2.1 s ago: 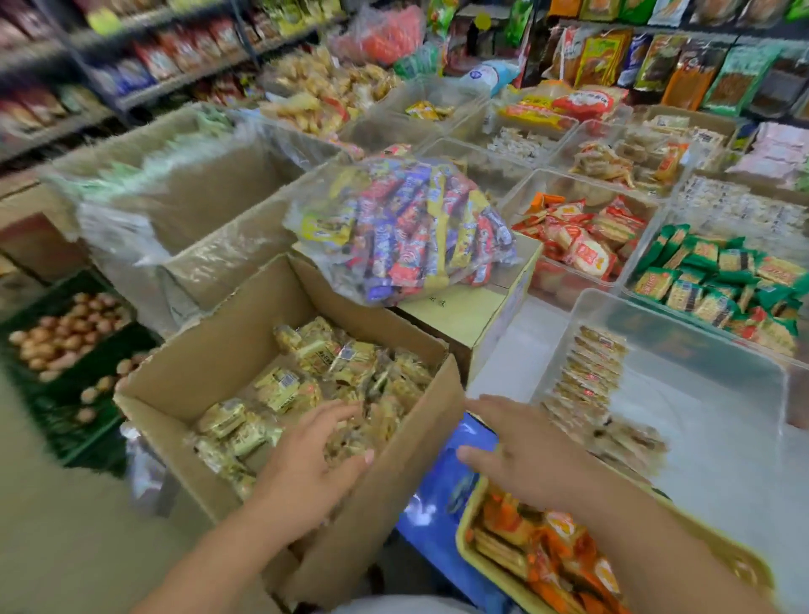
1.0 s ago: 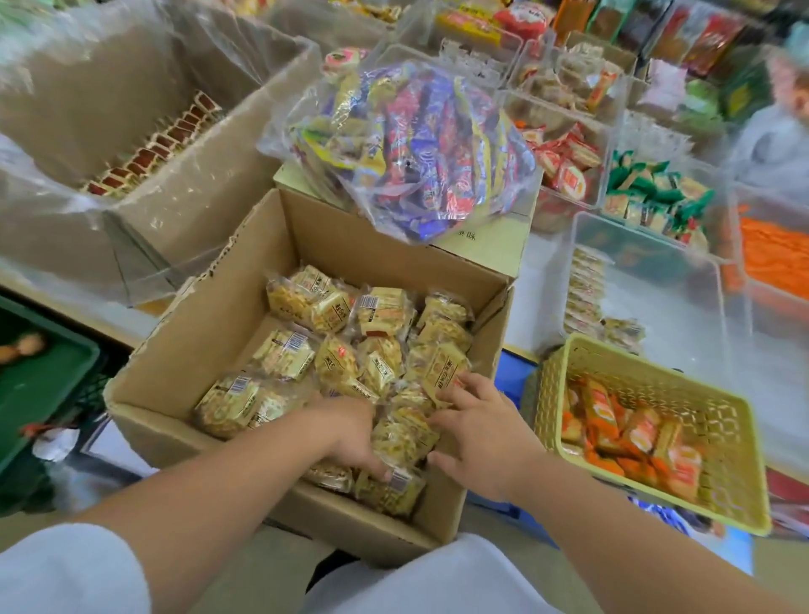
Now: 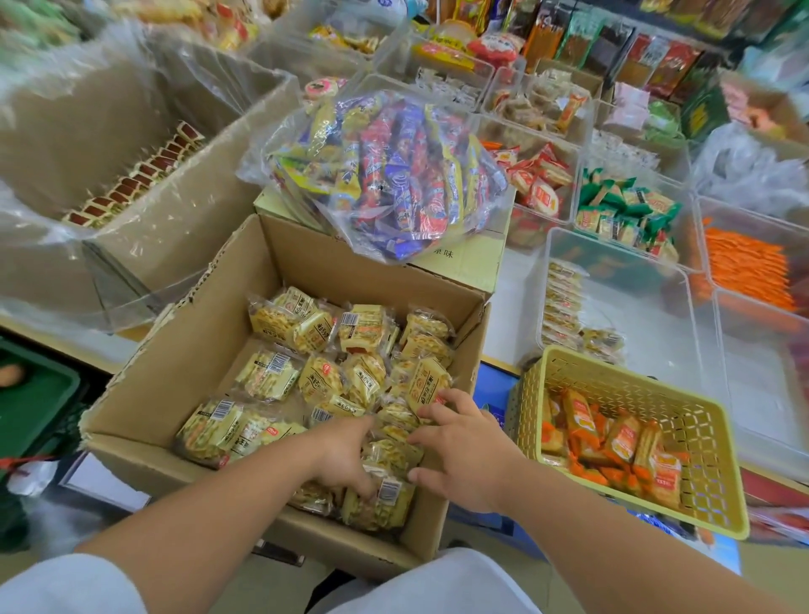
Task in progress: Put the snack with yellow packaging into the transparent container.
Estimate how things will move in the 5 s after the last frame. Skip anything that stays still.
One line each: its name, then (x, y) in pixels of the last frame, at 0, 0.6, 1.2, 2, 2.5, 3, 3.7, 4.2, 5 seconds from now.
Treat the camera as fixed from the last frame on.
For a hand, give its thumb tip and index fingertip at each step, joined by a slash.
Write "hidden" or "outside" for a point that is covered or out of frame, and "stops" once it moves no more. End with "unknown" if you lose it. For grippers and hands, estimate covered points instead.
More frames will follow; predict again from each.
yellow snack packet: (379, 499) (562, 412) (783, 445) (706, 390) (733, 346) (643, 295) (591, 328) (597, 325) (613, 323)
yellow snack packet: hidden (510, 353) (697, 393) (627, 374) (662, 348) (594, 324) (590, 318) (585, 316) (635, 328)
yellow snack packet: hidden hidden hidden hidden (666, 301) (597, 281) (590, 276) (580, 275) (639, 286)
left hand: (376, 498)/(378, 430) (534, 438)/(481, 372) (736, 460)/(660, 398) (650, 375)/(609, 358) (661, 357)/(639, 318) (589, 318)/(572, 296) (596, 313)/(562, 299) (589, 311)/(560, 302) (613, 300)/(623, 308)
right hand: (407, 470)/(404, 430) (553, 423)/(546, 346) (780, 448)/(740, 414) (702, 437)/(730, 411) (705, 364)/(715, 328) (664, 309)/(653, 297) (586, 334)/(578, 322) (592, 330)/(594, 313) (661, 365)/(646, 319)

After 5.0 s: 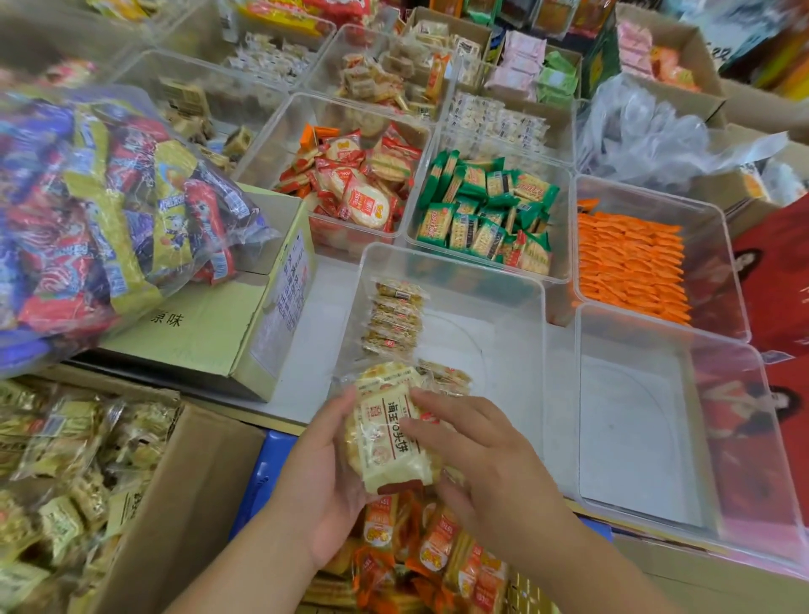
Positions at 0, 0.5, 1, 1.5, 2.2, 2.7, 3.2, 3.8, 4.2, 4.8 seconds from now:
yellow snack packet: (391, 433) (480, 331) (425, 363) (429, 361) (441, 358) (448, 357) stops
yellow snack packet: (382, 375) (356, 408) (355, 412) (358, 403) (441, 371) (446, 341) (429, 350) (455, 344) stops
left hand: (360, 391)/(395, 389) (317, 410)/(354, 403) (327, 418)/(355, 407) (333, 415)/(351, 395) (387, 392)/(378, 365) (364, 400)/(322, 346) (359, 400)/(321, 347) (346, 495)/(313, 424) outside outside
right hand: (437, 477)/(401, 421) (487, 330)/(497, 328) (424, 361)/(435, 355) (414, 404)/(419, 353) (464, 385)/(448, 375) (462, 337)/(464, 339) (438, 347)/(438, 354) (427, 412)/(435, 371) outside/(220, 570) outside

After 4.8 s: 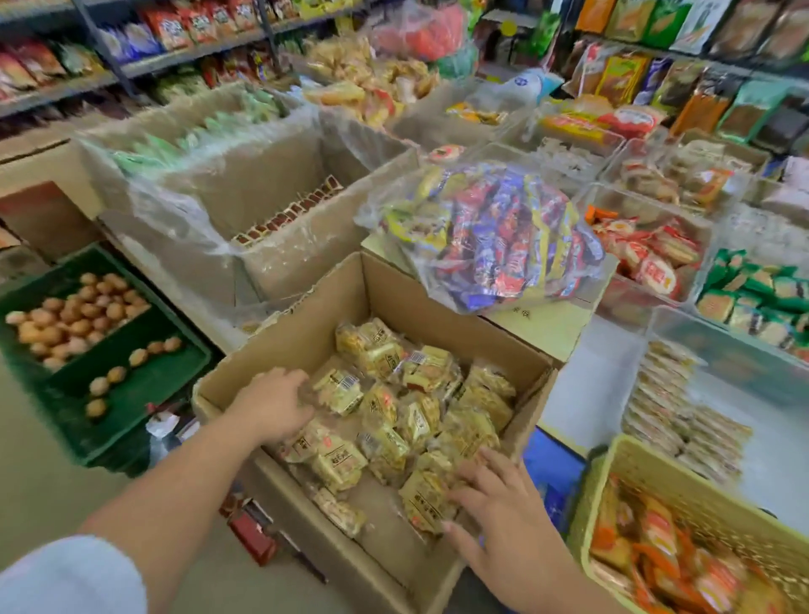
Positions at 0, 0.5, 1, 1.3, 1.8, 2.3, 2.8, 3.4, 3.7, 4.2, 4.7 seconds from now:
yellow snack packet: (339, 463) (339, 463) (339, 463) (339, 463) (339, 463) (339, 463) (344, 464) (347, 437) (411, 399) (691, 538) outside
yellow snack packet: (301, 442) (301, 442) (301, 442) (300, 450) (300, 456) (300, 420) (307, 429) (317, 442) (354, 400) (608, 553) outside
yellow snack packet: hidden hidden hidden hidden hidden hidden hidden hidden (386, 394) (642, 544) outside
left hand: (315, 406)/(307, 377) (298, 428)/(318, 404) (278, 427)/(322, 408) (298, 440)/(317, 416) (301, 458)/(326, 425) (325, 425)/(316, 399) (374, 453)/(349, 454) (355, 415)/(353, 416) (351, 371)/(376, 377) (625, 519)/(605, 493) outside
right hand: (437, 521)/(435, 490) (438, 512)/(438, 490) (437, 511)/(438, 492) (438, 511)/(438, 489) (437, 509)/(437, 489) (439, 510)/(438, 491) (438, 513)/(437, 492) (439, 516)/(438, 493) (442, 482)/(456, 424) (696, 564)/(688, 507) outside

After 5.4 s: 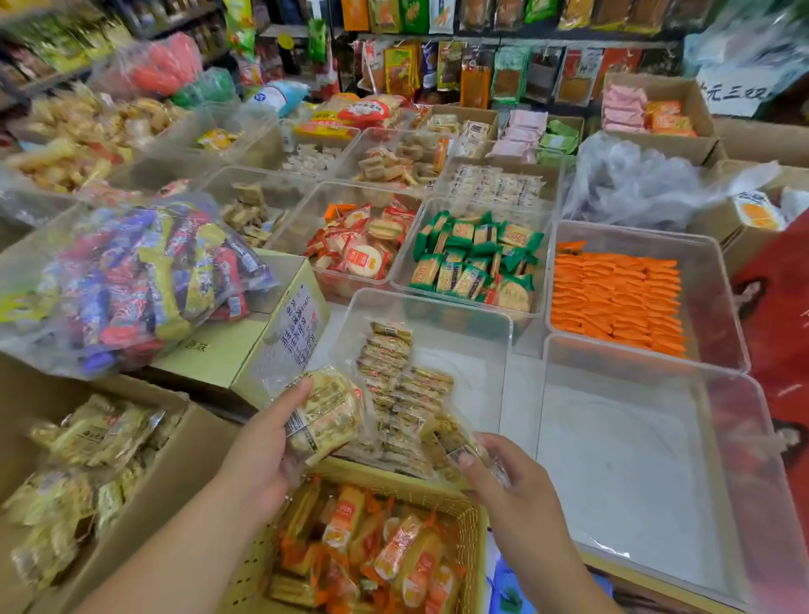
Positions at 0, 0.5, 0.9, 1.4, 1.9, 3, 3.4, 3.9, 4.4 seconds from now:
yellow snack packet: (455, 447) (447, 339) (422, 361) (416, 359) (424, 359) stops
yellow snack packet: (325, 414) (326, 379) (327, 368) (318, 361) (351, 395) (386, 421) (394, 420) (425, 370) (421, 344)
yellow snack packet: hidden hidden hidden hidden (346, 366) (351, 432) (369, 413) (336, 370) (331, 375)
left hand: (316, 389)/(332, 390) (317, 358)/(293, 359) (326, 351)/(318, 348) (323, 342)/(313, 338) (360, 382)/(351, 372) (344, 388)/(372, 396) (374, 410)/(381, 395) (321, 362)/(333, 356) (316, 366)/(326, 355)
right hand: (459, 455)/(458, 439) (448, 339)/(450, 334) (434, 361)/(424, 358) (421, 365)/(425, 349) (358, 402)/(370, 372) (395, 468)/(384, 420) (359, 448)/(391, 376) (437, 356)/(442, 350) (441, 343)/(433, 338)

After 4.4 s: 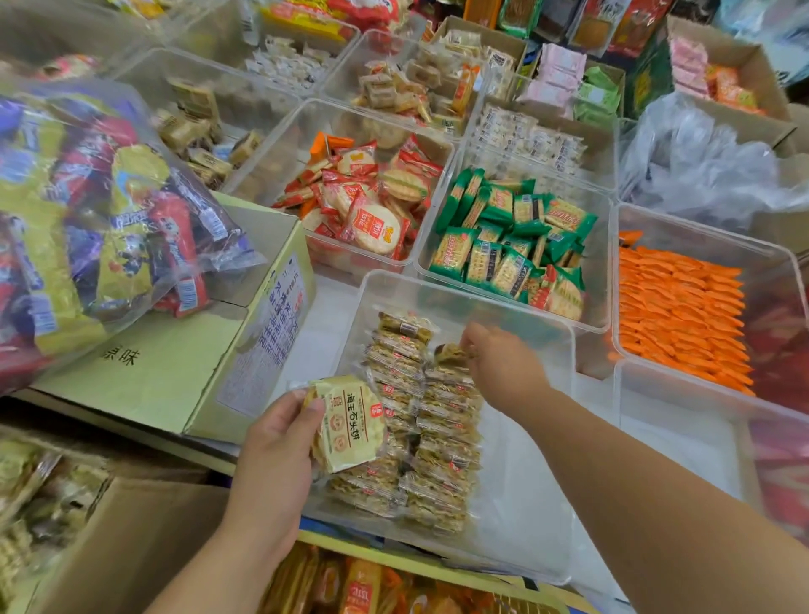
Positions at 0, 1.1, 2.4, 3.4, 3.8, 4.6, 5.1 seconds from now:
yellow snack packet: (348, 422) (419, 450) (444, 360) (461, 349) stops
yellow snack packet: hidden hidden hidden (71, 594) (71, 594) outside outside
left hand: (320, 400)/(341, 391) (396, 403)/(425, 407) (394, 429)/(316, 354) outside outside outside outside
right hand: (478, 357)/(467, 349) (463, 478)/(428, 430) (439, 352)/(447, 332) outside outside outside outside

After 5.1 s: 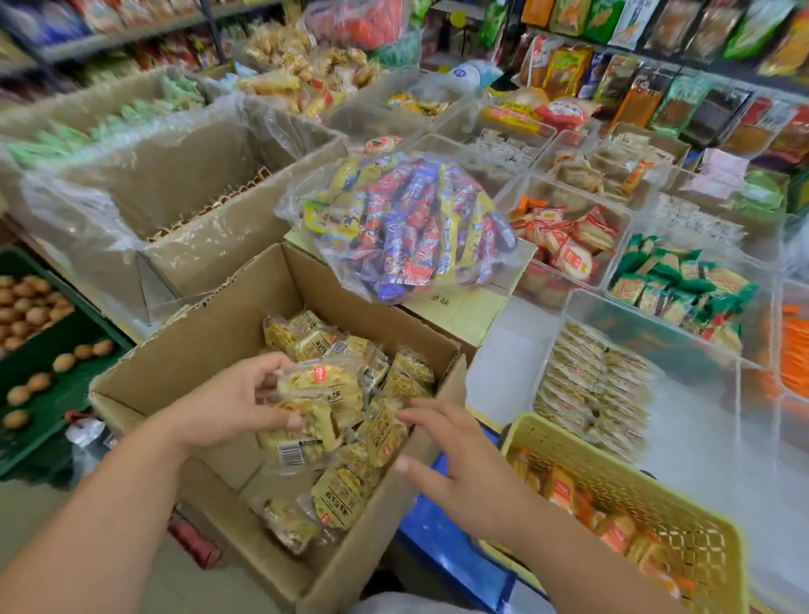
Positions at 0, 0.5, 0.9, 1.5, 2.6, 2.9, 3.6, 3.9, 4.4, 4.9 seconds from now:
yellow snack packet: (298, 437) (530, 462) (648, 487) (604, 450) (637, 341) (616, 353) (626, 354) (628, 349) (620, 347) (632, 346)
yellow snack packet: (321, 386) (555, 451) (579, 463) (578, 430) (623, 395) (622, 393) (587, 370) (590, 373) (592, 373) (613, 343)
left hand: (304, 433)/(300, 392) (584, 487)/(559, 449) (581, 447)/(571, 441) (609, 414)/(604, 414) (649, 378)/(636, 366) (643, 378)/(632, 369) (610, 352)/(598, 347) (611, 357)/(595, 358) (612, 361)/(601, 361) (622, 327)/(626, 318)
right hand: (396, 457)/(393, 406) (643, 551)/(643, 502) (762, 574)/(785, 544) (666, 493)/(663, 443) (668, 343)/(658, 329) (645, 354)/(639, 351) (637, 347)/(636, 351) (641, 342)/(647, 353) (627, 337)/(637, 365) (651, 336)/(657, 356)

